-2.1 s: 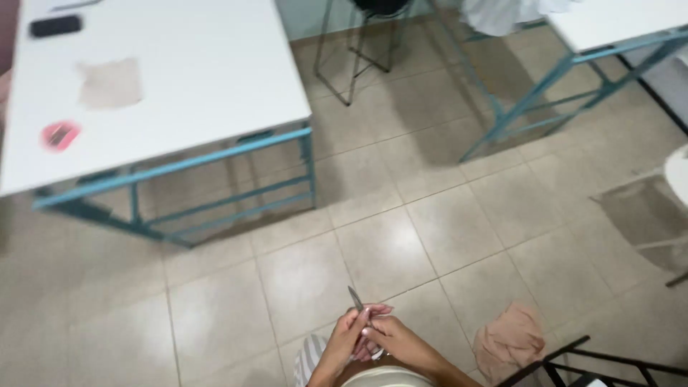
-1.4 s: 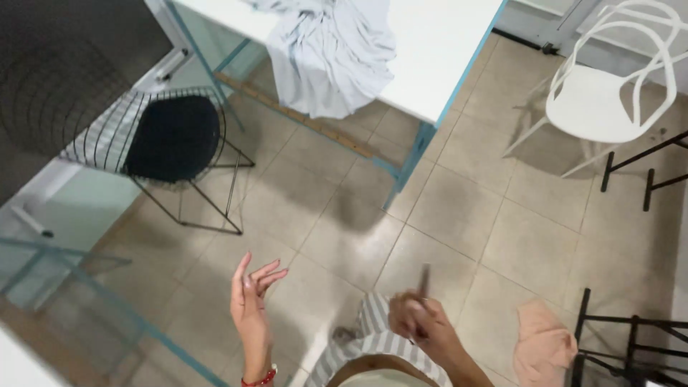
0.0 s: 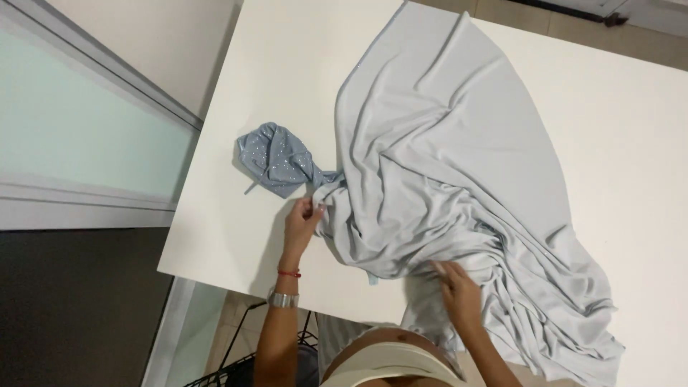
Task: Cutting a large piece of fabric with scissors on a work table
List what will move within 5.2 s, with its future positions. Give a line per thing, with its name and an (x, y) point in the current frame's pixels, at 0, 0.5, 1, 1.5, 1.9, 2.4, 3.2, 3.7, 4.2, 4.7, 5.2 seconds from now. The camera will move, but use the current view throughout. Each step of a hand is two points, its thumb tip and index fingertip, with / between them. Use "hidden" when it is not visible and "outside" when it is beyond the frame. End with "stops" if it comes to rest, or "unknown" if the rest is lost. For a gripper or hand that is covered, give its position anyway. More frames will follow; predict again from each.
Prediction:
metal scissors: (442, 272) (496, 340) (443, 243) (398, 161) (510, 139) (461, 241) (472, 252) (464, 256) (457, 262) (451, 269) (444, 277)
light blue sparkly dress with pale lining: (441, 199) (439, 213) (444, 154) (436, 179) (447, 185) (449, 209) (445, 211) stops
left hand: (322, 206)/(317, 205) (290, 167)/(294, 162) (314, 121)/(306, 115) (383, 219)/(374, 213) (356, 202)/(354, 197) (415, 246)/(412, 233) (429, 236)/(432, 232) (431, 236)/(430, 231) (429, 232)/(431, 223) (416, 242)/(422, 237) (413, 238)/(419, 236)
right hand: (445, 280)/(440, 274) (496, 333)/(498, 335) (658, 185)/(653, 187) (385, 165)/(386, 154) (475, 143)/(485, 135) (445, 241)/(452, 236) (454, 243)/(459, 239) (449, 243)/(451, 244) (451, 247)/(447, 247) (447, 258)/(440, 253) (439, 271)/(435, 269)

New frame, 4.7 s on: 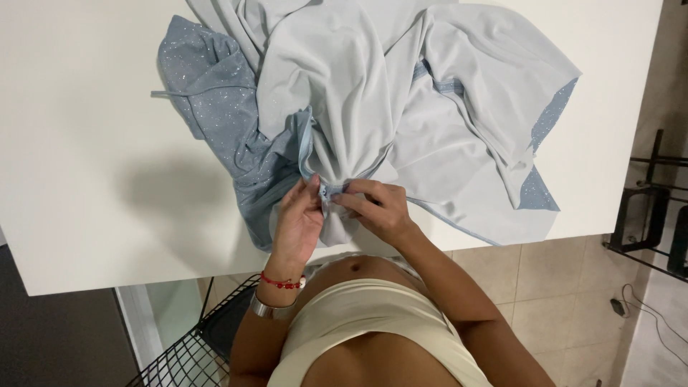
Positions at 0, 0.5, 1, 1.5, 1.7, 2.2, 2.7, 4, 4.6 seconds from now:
metal scissors: (355, 213) (348, 227) (364, 203) (380, 183) (396, 169) (363, 214) (374, 241) (367, 127) (488, 166)
light blue sparkly dress with pale lining: (360, 113) (359, 114) (361, 115) (367, 113) (368, 113) (367, 114) (367, 116) (381, 110) (390, 119)
left hand: (314, 183)/(321, 174) (308, 181)/(315, 176) (307, 180)/(315, 176) (310, 183)/(320, 172) (305, 183)/(317, 171) (303, 186)/(312, 175) (298, 186)/(304, 188) (260, 204)/(251, 173) (308, 175)/(314, 172)
right hand: (345, 204)/(337, 198) (339, 223)/(336, 219) (340, 197)/(339, 194) (352, 176)/(357, 177) (368, 159)/(372, 165) (350, 201)/(343, 199) (378, 246)/(357, 228) (354, 132)/(354, 122) (466, 156)/(477, 158)

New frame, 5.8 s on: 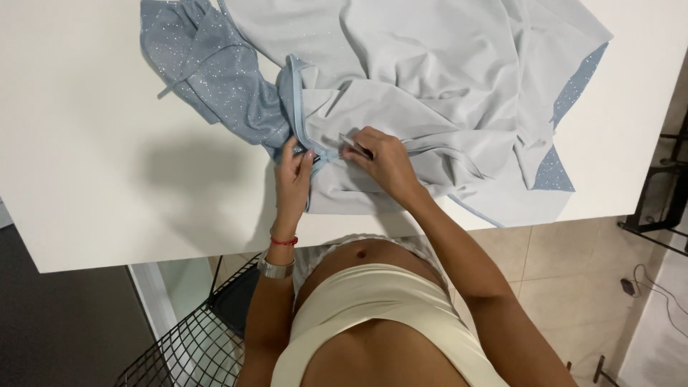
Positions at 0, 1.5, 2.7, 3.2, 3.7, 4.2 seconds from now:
metal scissors: (358, 148) (354, 212) (342, 195) (353, 194) (354, 170) (357, 182)
left hand: (308, 154)/(299, 133) (318, 154)/(322, 151) (315, 156)/(321, 152) (312, 157)/(319, 153) (332, 178)/(332, 179) (322, 167)/(325, 172)
right hand: (344, 157)/(353, 152) (351, 234)/(348, 239) (335, 204)/(337, 215) (339, 210)/(344, 207) (346, 183)/(353, 181) (346, 206)/(347, 195)

